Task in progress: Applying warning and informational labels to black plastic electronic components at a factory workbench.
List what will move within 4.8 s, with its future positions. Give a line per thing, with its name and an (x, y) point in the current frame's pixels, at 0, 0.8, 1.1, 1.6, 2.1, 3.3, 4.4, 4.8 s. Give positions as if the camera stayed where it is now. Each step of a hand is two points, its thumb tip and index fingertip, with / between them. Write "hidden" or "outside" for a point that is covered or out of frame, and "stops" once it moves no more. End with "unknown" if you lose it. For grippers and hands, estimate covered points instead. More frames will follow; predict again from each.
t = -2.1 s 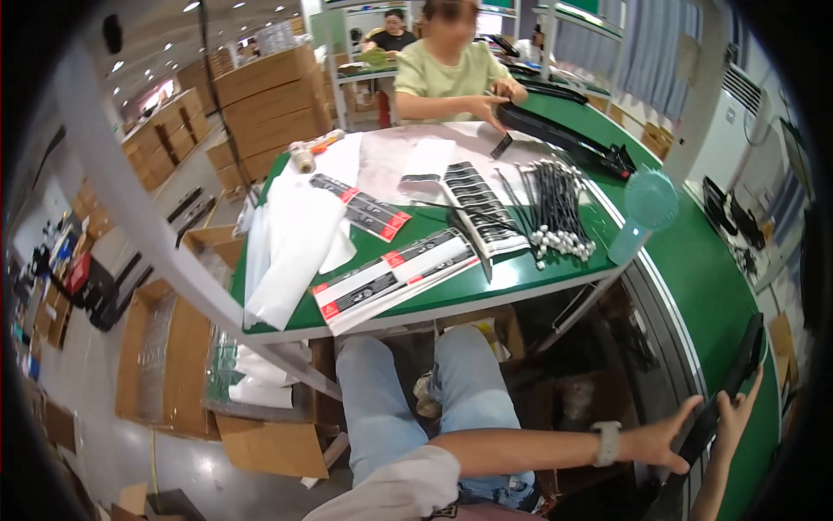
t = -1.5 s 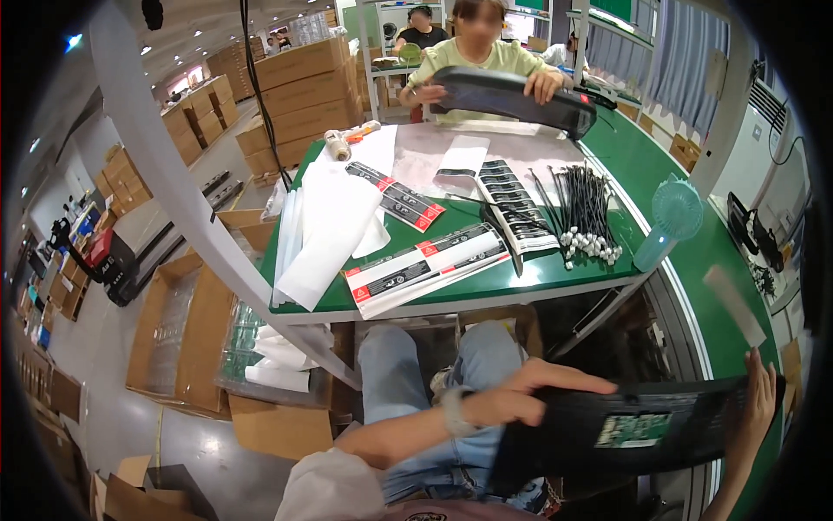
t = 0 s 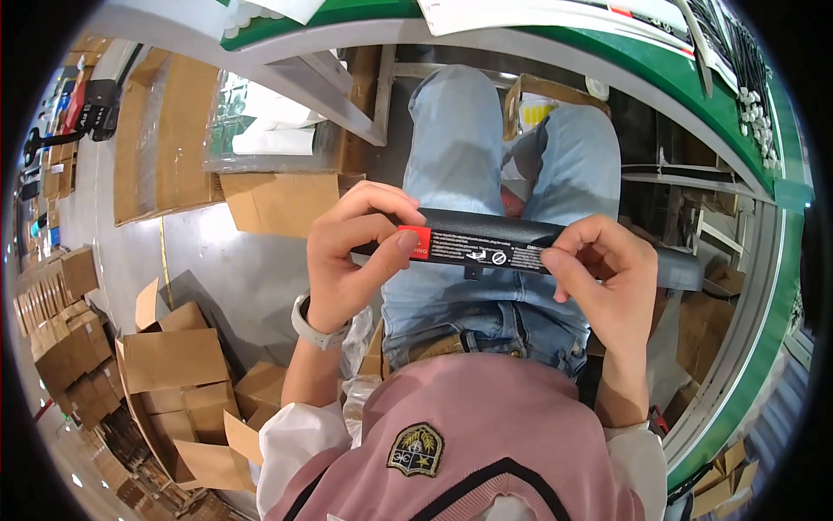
black plastic panel with circuit board: (527, 241) (507, 249) (507, 248) (514, 256) (519, 245) (554, 214) (564, 215) (564, 215)
red and black warning label: (475, 250) (466, 261) (462, 259) (458, 263) (454, 251) hidden hidden hidden
black cable with white connectors: hidden hidden hidden hidden hidden (740, 91) (553, 165) (291, 58)
left hand: (412, 249)/(398, 257) (402, 246)/(380, 261) (405, 247)/(355, 255) (400, 245)/(349, 246) (398, 234)/(352, 242) (455, 164)/(450, 156) (639, 181)/(621, 163) outside/(476, 138)
right hand: (544, 255)/(557, 256) (527, 262)/(541, 262) (529, 260)/(543, 261) (523, 261)/(537, 261) (518, 276)/(531, 224) (741, 94)/(741, 97) (646, 200)/(656, 177) (534, 219)/(502, 199)

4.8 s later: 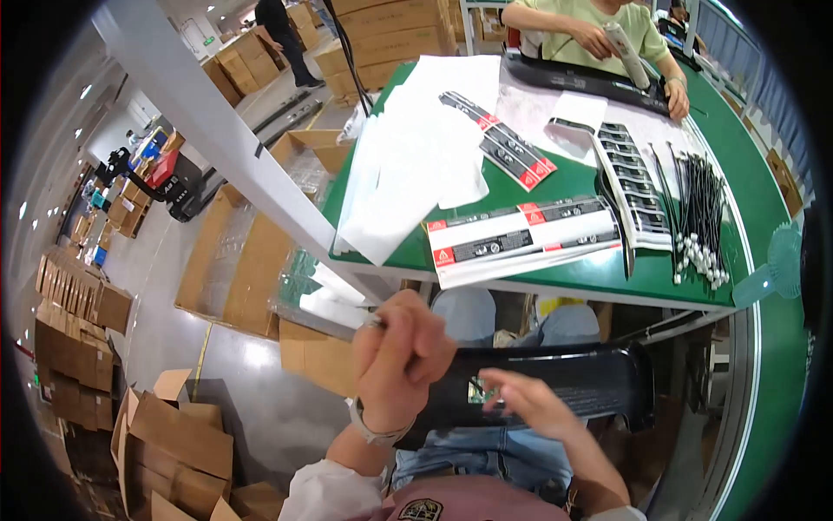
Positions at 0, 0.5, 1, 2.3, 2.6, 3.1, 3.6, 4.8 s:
black plastic panel with circuit board: (521, 384) (521, 384) (521, 384) (527, 383) (531, 391) (527, 403) hidden (791, 330)
black cable with white connectors: (380, 323) (449, 321) (374, 375) (402, 345) (410, 357) hidden hidden hidden
left hand: (412, 315)/(427, 348) (459, 363)/(445, 349) (472, 418)/(493, 392) (461, 382)/(471, 373) (470, 390)/(488, 375) (434, 357)/(444, 349) (519, 459)/(541, 457) (546, 414)/(549, 408)
right hand: (504, 388)/(485, 376) (524, 386)/(524, 379) (500, 414)/(502, 393) (511, 386)/(521, 362) (523, 391)/(527, 369) (622, 388)/(623, 375) unknown

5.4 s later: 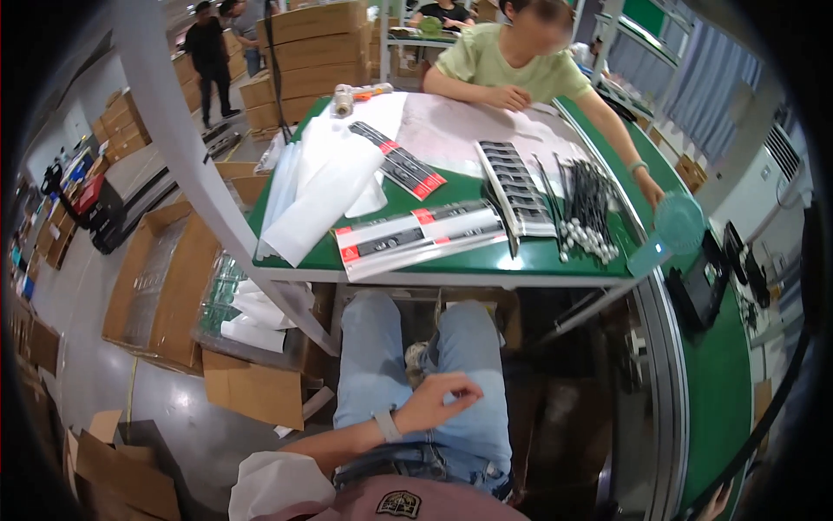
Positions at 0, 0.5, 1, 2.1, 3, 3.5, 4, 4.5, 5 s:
black plastic panel with circuit board: (755, 436) (458, 411) (429, 390) (429, 390) (429, 390) (429, 390) (432, 391) (436, 399) (429, 367)
red and black warning label: (383, 244) (383, 244) hidden hidden hidden (403, 238) (420, 332) (447, 339) (470, 330)
left hand: (473, 400)/(477, 396) (297, 334)/(320, 329) (405, 245)/(404, 220) (412, 252)/(411, 229) (411, 252)/(411, 228) (409, 235)/(406, 221) (381, 288)/(379, 274) (365, 377)/(364, 360) (373, 365)/(359, 349)
right hand: (721, 479)/(730, 473) (557, 398)/(552, 383) (431, 243)/(432, 229) (432, 243)/(431, 232) (430, 246)/(426, 228) (424, 256)/(427, 246) (461, 378)/(455, 349) (489, 369)/(475, 351) (488, 385)/(493, 349)

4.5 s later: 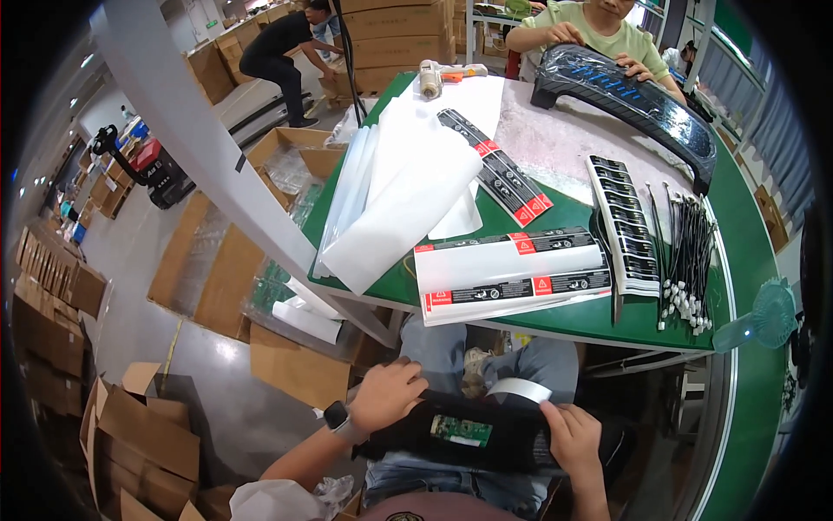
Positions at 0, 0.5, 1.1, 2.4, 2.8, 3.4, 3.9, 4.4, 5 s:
black plastic panel with circuit board: (488, 436) (492, 409) (488, 393) (484, 410) (489, 410) (507, 406) (487, 386) (490, 433) (498, 436)
red and black warning label: (518, 388) (550, 394) (442, 392) (429, 405) (430, 404) (434, 403) (413, 386) hidden hidden
left hand: (420, 404)/(423, 386) (433, 403)/(421, 382) (400, 388)/(401, 394) (396, 395)/(366, 391) (396, 393)/(366, 390) (395, 391)/(368, 390) (376, 373)/(381, 365) (412, 369)/(405, 365) (540, 387)/(541, 385)
right hand: (551, 422)/(543, 405) (545, 447)/(564, 417) (493, 402)/(497, 400) (477, 406)/(485, 407) (476, 405)/(483, 406) (507, 422)/(480, 394) (605, 400)/(604, 386) (645, 320)/(653, 330) (669, 309)/(666, 321)

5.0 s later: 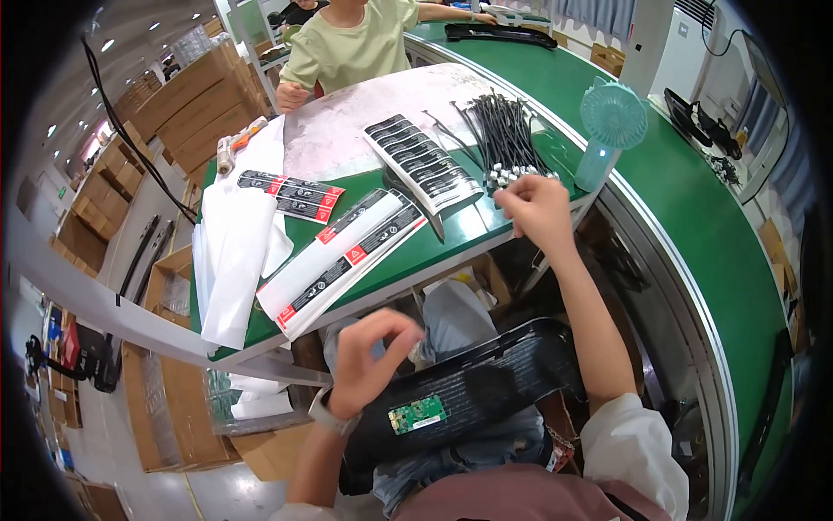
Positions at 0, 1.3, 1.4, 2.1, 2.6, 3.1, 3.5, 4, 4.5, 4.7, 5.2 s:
black plastic panel with circuit board: (456, 397) (456, 397) (456, 397) (456, 397) (456, 397) (457, 411) (459, 404) (465, 403) (679, 319) (776, 287) (693, 196)
black cable with white connectors: (479, 163) (584, 161) (590, 149) (508, 386) (322, 465) (320, 440) (322, 404) (363, 408) (533, 366) (599, 338) (704, 275)
left hand: (410, 331)/(413, 329) (565, 189)/(580, 143) (542, 191)/(550, 140) (478, 387)/(496, 359) (392, 420)/(388, 411) (392, 421)/(386, 415) (389, 414)/(396, 400) (360, 394)/(354, 381) (384, 445)/(377, 413) (455, 440)/(460, 426) (429, 408)/(431, 403)
right hand: (500, 194)/(509, 205) (626, 213)/(621, 215) (640, 197)/(635, 197) (494, 368)/(503, 366) (418, 393)/(417, 403) (436, 398)/(436, 388) (436, 401)/(434, 386) (520, 348)/(527, 331) (724, 418)/(726, 429) (761, 390)/(757, 396) (716, 216)/(719, 223)

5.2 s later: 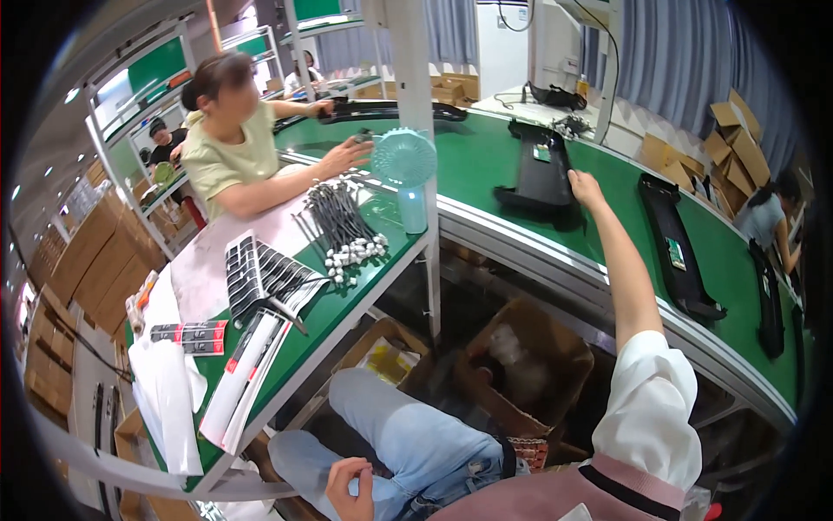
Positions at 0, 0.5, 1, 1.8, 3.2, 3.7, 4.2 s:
black plastic panel with circuit board: (540, 169) (512, 164) stops
black plastic panel with circuit board: (674, 247) (658, 241) (621, 332) (358, 465) (312, 455) stops
red and black warning label: hidden hidden hidden (240, 348) (238, 367) (268, 285) (264, 377)
left hand: (370, 472)/(369, 467) (384, 448)/(386, 446) (548, 448)/(528, 385) (302, 509)/(290, 500) (233, 389)/(227, 378) (237, 388)/(226, 375) (295, 405)/(279, 401)
right hand: (568, 172)/(576, 176) (648, 229)/(656, 225) (706, 255)/(695, 247) (259, 373)/(243, 361) (244, 375)/(232, 370) (287, 255)/(287, 255) (300, 392)/(283, 390)

